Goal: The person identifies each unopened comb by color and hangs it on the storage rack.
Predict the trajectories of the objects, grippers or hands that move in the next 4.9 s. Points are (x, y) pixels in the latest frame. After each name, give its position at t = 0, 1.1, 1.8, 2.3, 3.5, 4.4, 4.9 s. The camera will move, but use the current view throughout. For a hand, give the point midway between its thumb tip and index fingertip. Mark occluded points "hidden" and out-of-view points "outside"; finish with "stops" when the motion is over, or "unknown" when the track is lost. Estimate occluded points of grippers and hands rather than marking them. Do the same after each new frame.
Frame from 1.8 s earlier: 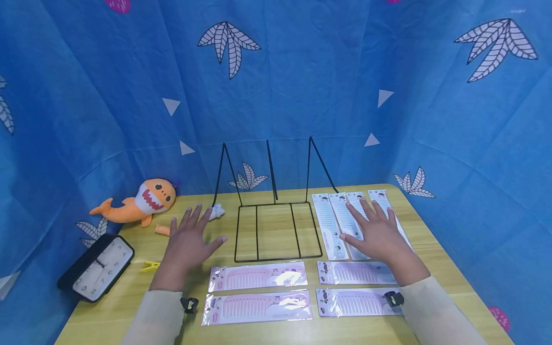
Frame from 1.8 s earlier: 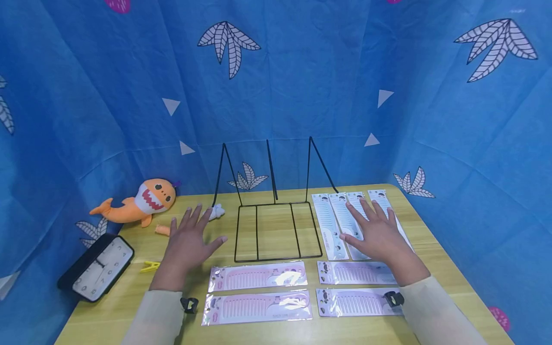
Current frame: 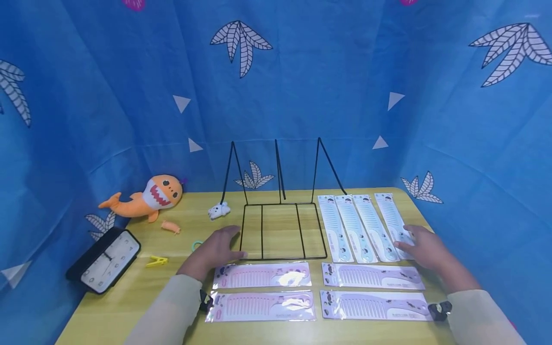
packaged light blue comb: (395, 224) (395, 224) (395, 224) (395, 225) (401, 207) (386, 188) (356, 224)
right hand: (400, 233) (405, 236) (406, 239) (405, 241) (418, 218) (381, 210) (357, 236)

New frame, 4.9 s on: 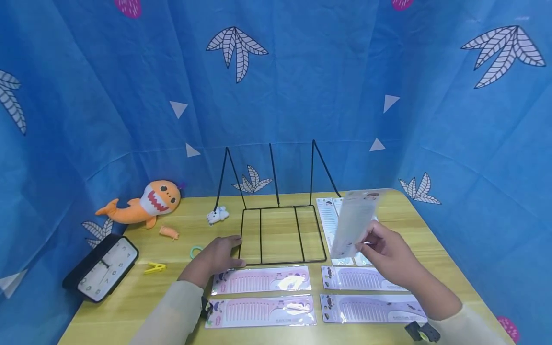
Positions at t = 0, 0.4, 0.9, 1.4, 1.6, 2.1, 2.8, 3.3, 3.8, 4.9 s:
packaged light blue comb: (354, 225) (310, 241) (274, 238) (254, 235) (246, 237) (247, 233) (244, 197) (239, 188) (235, 186) (231, 185)
right hand: (355, 238) (329, 254) (296, 249) (279, 245) (273, 247) (272, 242) (265, 212) (257, 204) (252, 202) (266, 216)

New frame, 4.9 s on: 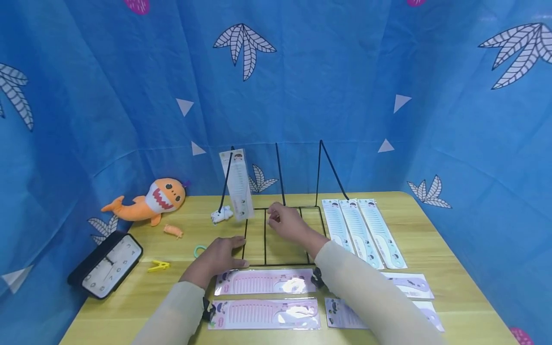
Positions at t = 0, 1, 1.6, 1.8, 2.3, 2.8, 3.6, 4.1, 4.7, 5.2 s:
packaged light blue comb: (380, 232) (380, 232) (380, 232) (380, 232) (386, 229) (395, 210) (385, 219) (342, 238) (274, 239) (252, 238)
right hand: (271, 216) (387, 239) (391, 248) (392, 247) (404, 236) (409, 221) (373, 232) (335, 247) (295, 253) (280, 250)

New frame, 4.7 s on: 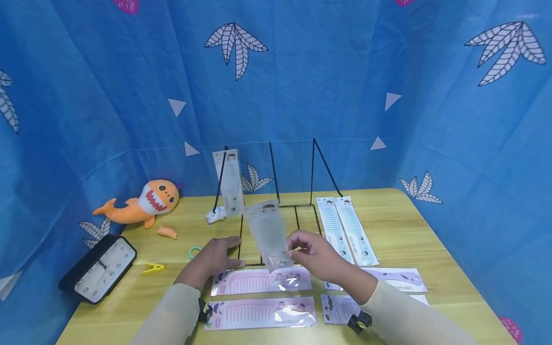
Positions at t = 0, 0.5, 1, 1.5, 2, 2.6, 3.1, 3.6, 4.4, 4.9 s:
packaged light blue comb: (269, 238) (248, 237) (250, 234) (248, 218) (243, 198) (232, 192) stops
right hand: (290, 251) (275, 248) (274, 245) (270, 230) (261, 212) (248, 208) (243, 207) (243, 207) (282, 216) (350, 229)

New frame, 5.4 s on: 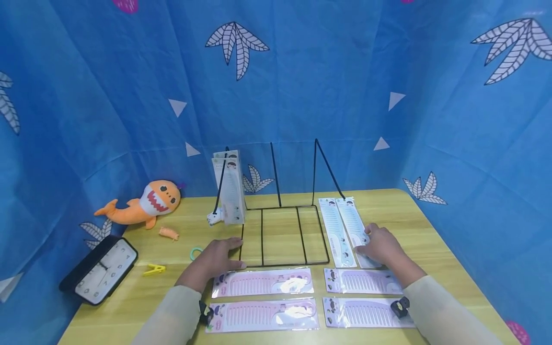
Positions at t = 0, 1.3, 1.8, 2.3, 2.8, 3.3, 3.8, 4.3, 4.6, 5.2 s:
packaged light blue comb: (357, 230) (374, 230) (376, 229) (373, 221) (373, 201) (372, 207) (352, 229) (295, 253) (262, 257) (243, 246)
right hand: (363, 239) (385, 236) (391, 235) (387, 227) (377, 217) (369, 221) (354, 240) (313, 264) (285, 268) (270, 256)

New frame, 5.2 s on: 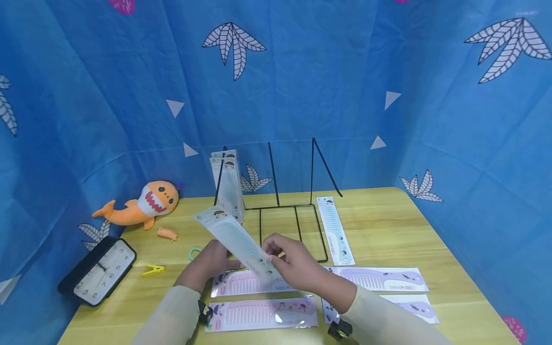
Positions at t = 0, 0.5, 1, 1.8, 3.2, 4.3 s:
packaged light blue comb: (241, 245) (244, 244) (247, 234) (241, 206) (229, 198) (228, 199)
right hand: (268, 254) (271, 255) (270, 243) (260, 218) (243, 212) (253, 216)

